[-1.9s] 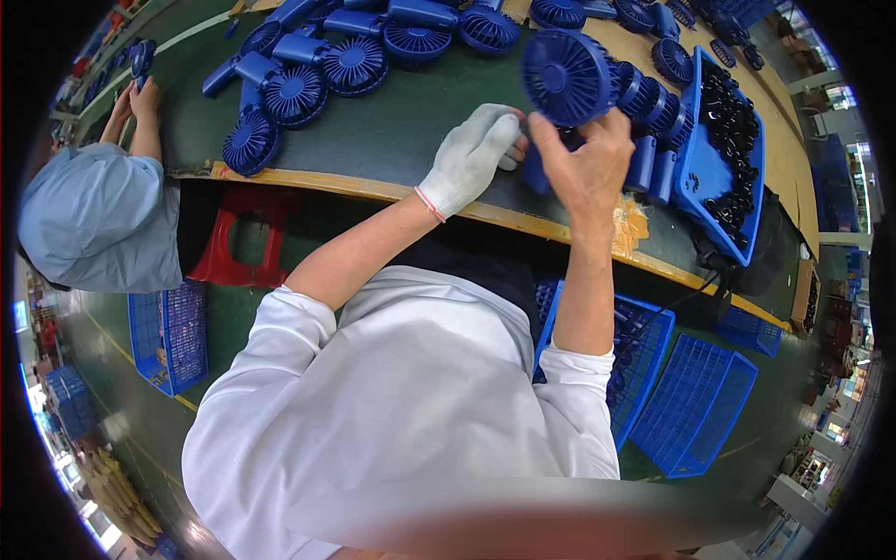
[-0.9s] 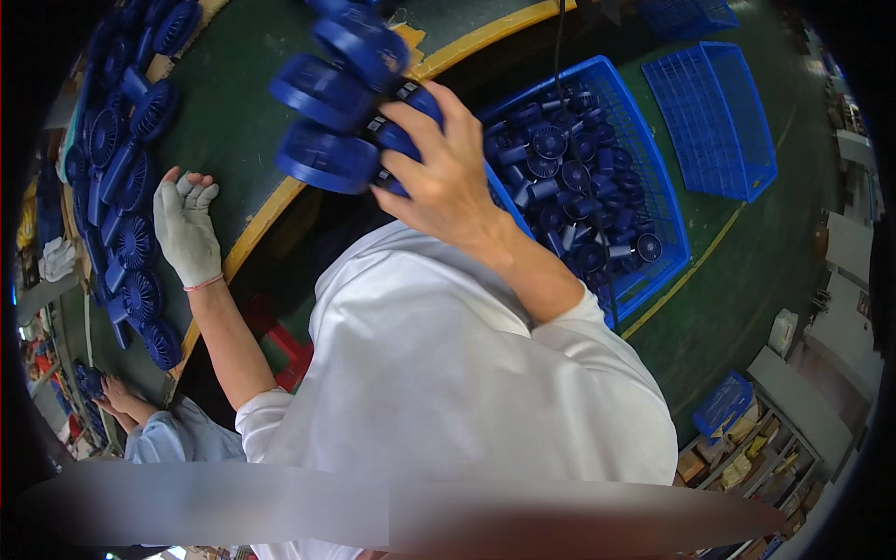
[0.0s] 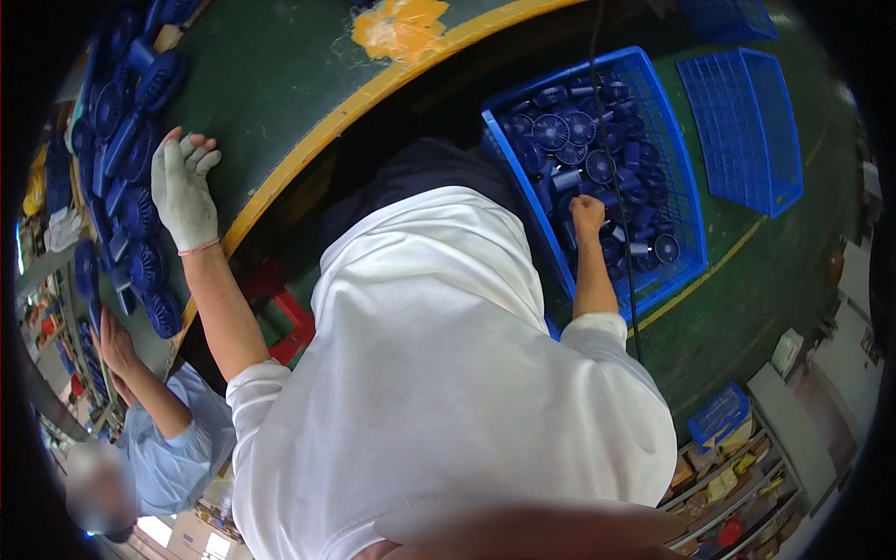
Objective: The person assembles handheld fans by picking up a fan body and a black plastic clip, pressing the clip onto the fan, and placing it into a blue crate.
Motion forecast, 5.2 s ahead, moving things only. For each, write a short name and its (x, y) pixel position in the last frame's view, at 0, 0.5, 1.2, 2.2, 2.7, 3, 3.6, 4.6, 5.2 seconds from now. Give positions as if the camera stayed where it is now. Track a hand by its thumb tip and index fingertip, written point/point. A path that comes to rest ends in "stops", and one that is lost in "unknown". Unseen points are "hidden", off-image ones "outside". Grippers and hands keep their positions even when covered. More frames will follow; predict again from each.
blue handheld fan: hidden (167, 66) (229, 71) (288, 108) (173, 107) (151, 126) (186, 90) (180, 71) outside
blue handheld fan: hidden hidden (107, 208) (107, 208) (107, 208) (107, 208) (107, 208) hidden (127, 171)
black plastic clip: hidden hidden hidden hidden outside (216, 114) (238, 105) hidden hidden
left hand: (168, 143)/(180, 127) (165, 97)/(128, 100) (279, 75)/(242, 66) (322, 117)/(289, 104) (226, 105)/(240, 114) (191, 118)/(223, 105) (249, 97)/(251, 101) (189, 152)/(196, 150) (147, 187)/(112, 182)
right hand: (573, 201)/(572, 209) (460, 94)/(460, 97) outside unknown

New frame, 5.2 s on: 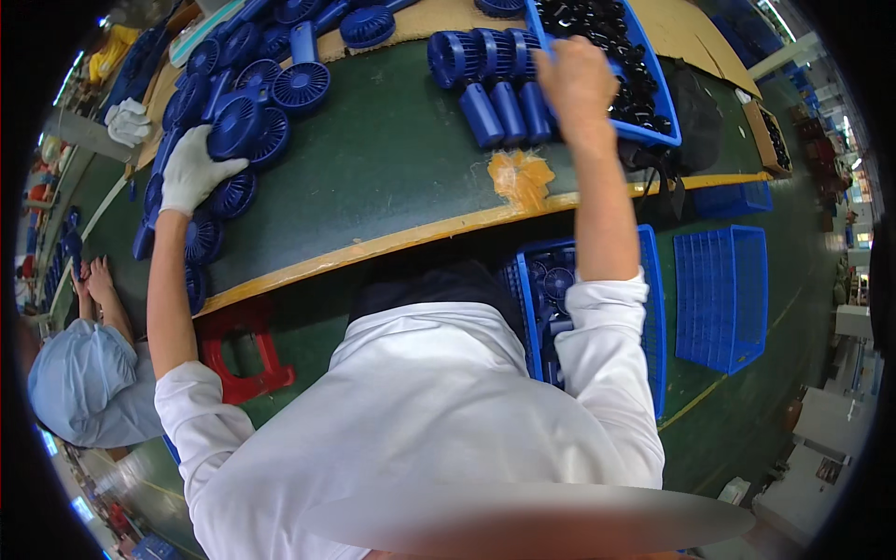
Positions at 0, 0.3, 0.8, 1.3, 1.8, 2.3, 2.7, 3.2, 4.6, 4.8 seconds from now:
blue handheld fan: (231, 130) (364, 166) (384, 189) (281, 145) (362, 137) (379, 143) (387, 133) (428, 73) (424, 87) (424, 87)
blue handheld fan: hidden hidden hidden hidden hidden hidden hidden (258, 87) (383, 186) (338, 142)
black plastic clip: hidden hidden (561, 48) (385, 168) (364, 192) (370, 178) hidden hidden hidden hidden
black plastic clip: hidden hidden hidden hidden hidden hidden hidden hidden (496, 112) (443, 149)
left hand: (237, 160)/(208, 126) (353, 193)/(332, 158) (366, 210)/(349, 182) (270, 155)/(289, 157) (388, 190)/(380, 188) (375, 170)/(387, 196) (353, 154)/(389, 176) (237, 110)/(251, 78) (366, 215)/(334, 199) (333, 169)/(328, 184)
right hand: (537, 56)/(553, 59) (609, 94)/(601, 85) (529, 49)/(538, 41) (373, 178)/(384, 154) (378, 191)/(383, 190) (405, 146)/(370, 172) (364, 170)/(378, 145) (428, 93)/(457, 86) (489, 144)/(500, 114) (437, 182)/(447, 146)

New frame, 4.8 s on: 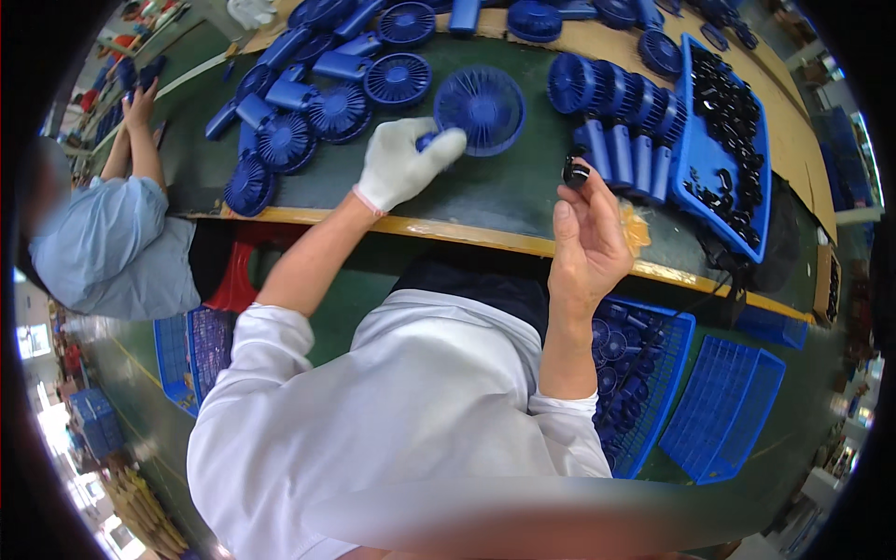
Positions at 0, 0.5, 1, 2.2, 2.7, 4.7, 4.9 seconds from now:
blue handheld fan: (470, 118) (506, 115) (516, 129) (562, 94) stops
blue handheld fan: (385, 77) (385, 77) (385, 77) (445, 51) (464, 56) (406, 104) (420, 110)
black plastic clip: (575, 174) (489, 166) (479, 166) hidden hidden hidden hidden
black plastic clip: hidden hidden hidden hidden hidden (394, 141) (414, 147)
left hand: (457, 141)/(442, 152) (500, 172)/(488, 170) (499, 170)/(498, 175) (442, 90)/(411, 66) (445, 93)/(433, 65) (411, 134)/(426, 163) (435, 148)/(441, 173)
right hand: (558, 201)/(580, 173) (498, 180)/(498, 170) (533, 153)/(477, 154) (696, 120)/(716, 125) (638, 58)/(643, 55) (417, 167)/(411, 160) (451, 164)/(454, 158)

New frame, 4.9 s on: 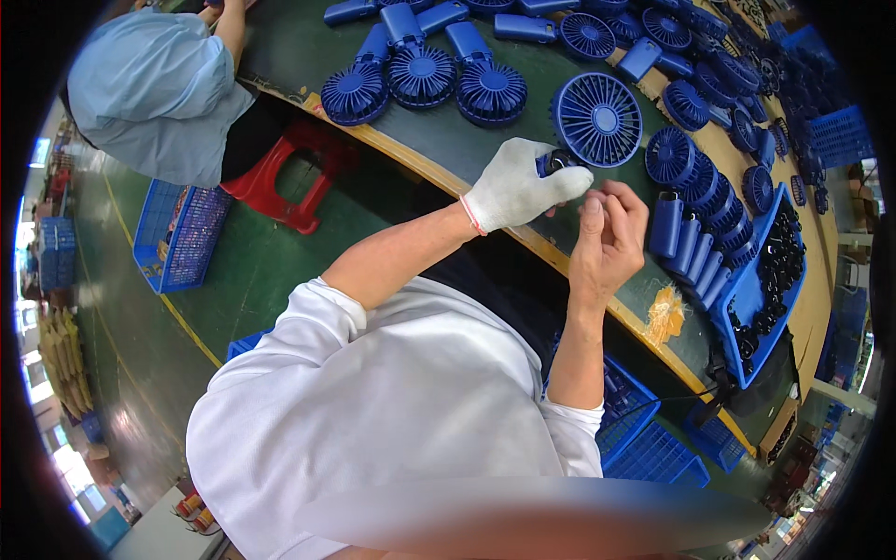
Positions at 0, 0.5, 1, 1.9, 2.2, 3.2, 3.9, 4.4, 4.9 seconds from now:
blue handheld fan: (690, 200) (690, 200) (690, 200) (680, 262) (630, 373) hidden hidden hidden hidden
blue handheld fan: (669, 179) (669, 179) (669, 179) (640, 219) (603, 347) hidden hidden hidden hidden
blue handheld fan: (588, 134) (627, 174) (672, 177) (626, 263) (575, 351) hidden hidden hidden hidden
blue handheld fan: (486, 81) (486, 81) (486, 81) (486, 81) (486, 81) (493, 111) (589, 192) (610, 212) (614, 220)
black plastic clip: (561, 161) (609, 201) hidden hidden hidden hidden hidden hidden hidden
left hand: (586, 177)/(567, 196) (576, 153)/(595, 170) (590, 166)/(587, 154) (585, 169)/(582, 154) (582, 163)/(580, 150) (487, 118)/(465, 97) (587, 205)/(571, 161) (598, 238)/(594, 199) (599, 247)/(593, 204)
right hand: (590, 198)/(589, 191) (584, 174)/(586, 166) (638, 192)/(661, 199) (590, 284)/(611, 284) (554, 368)/(573, 369) (708, 305)/(712, 300) (688, 223)/(717, 241) (680, 229)/(714, 226) (676, 224)/(710, 226)

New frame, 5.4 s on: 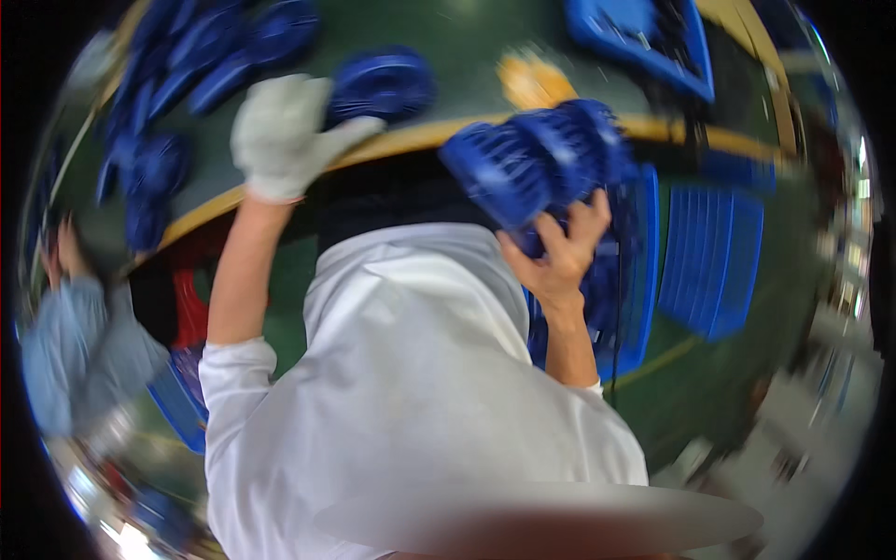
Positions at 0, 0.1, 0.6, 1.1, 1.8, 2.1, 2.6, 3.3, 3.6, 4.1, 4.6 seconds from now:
pair of blue handheld fans: (574, 151) (571, 205) hidden hidden hidden hidden hidden hidden hidden hidden hidden
blue handheld fan: (497, 179) (505, 225) hidden hidden hidden hidden hidden hidden hidden hidden hidden
blue handheld fan: (372, 91) (380, 94) (395, 98) (439, 68) (388, 44) (358, 33) (317, 21) (326, 72) (296, 94) (379, 94) (413, 58)
black plastic clip: hidden hidden hidden hidden hidden hidden (359, 75) (364, 101) (366, 111) (370, 124) hidden
left hand: (362, 121)/(323, 91) (357, 116)/(325, 86) (362, 125)/(327, 97) (407, 102)/(386, 69) (417, 91)/(386, 69) (415, 91)/(391, 64) (267, 59)/(303, 44) (220, 144)/(279, 126) (237, 127)/(276, 119) (299, 136)/(343, 134) (356, 74)/(413, 120)
right hand: (507, 233)/(530, 214) (510, 271)/(532, 255) (591, 294)/(587, 303) (568, 148)/(572, 150) (669, 27)/(664, 22) unknown

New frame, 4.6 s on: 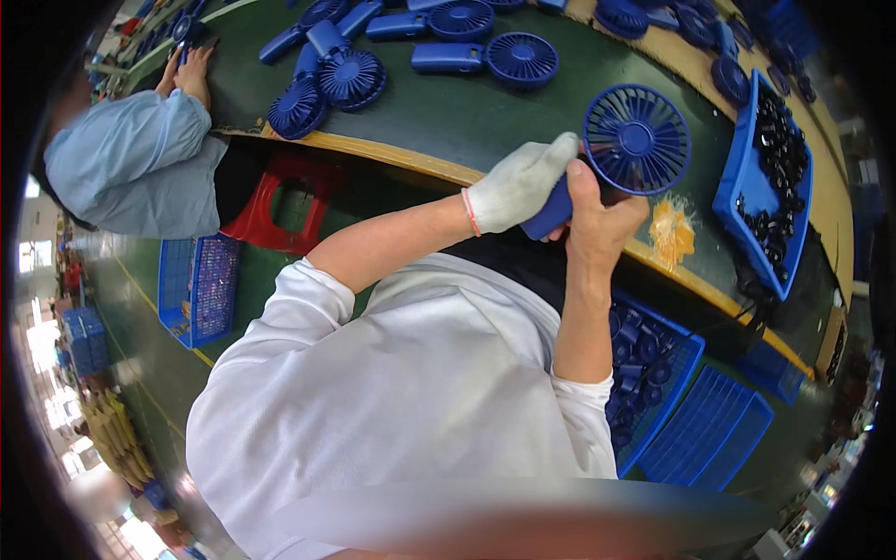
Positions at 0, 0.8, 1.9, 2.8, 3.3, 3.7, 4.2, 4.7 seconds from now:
blue handheld fan: (623, 154) (721, 143) stops
blue handheld fan: (501, 59) (503, 63) (535, 56) (500, 95) (540, 115) (648, 120) (697, 134) (697, 134)
blue handheld fan: (442, 21) (442, 21) (442, 21) (442, 21) (442, 21) (442, 21) (513, 52) (572, 102)
black plastic clip: hidden hidden (647, 139) (487, 134) hidden hidden hidden hidden
left hand: (570, 133)/(580, 193) (499, 75)/(467, 62) (533, 77)/(547, 100) (501, 150)/(481, 161) (491, 135)/(513, 159) (444, 69)/(415, 36) (493, 56)/(473, 38) (543, 124)/(536, 89)
right hand: (569, 163)/(583, 148) (748, 153)/(758, 169) (650, 141)/(659, 130) (531, 113)/(501, 109) (514, 141)/(528, 124) (618, 139)/(638, 137) (697, 143)/(718, 165) (750, 161)/(749, 153)

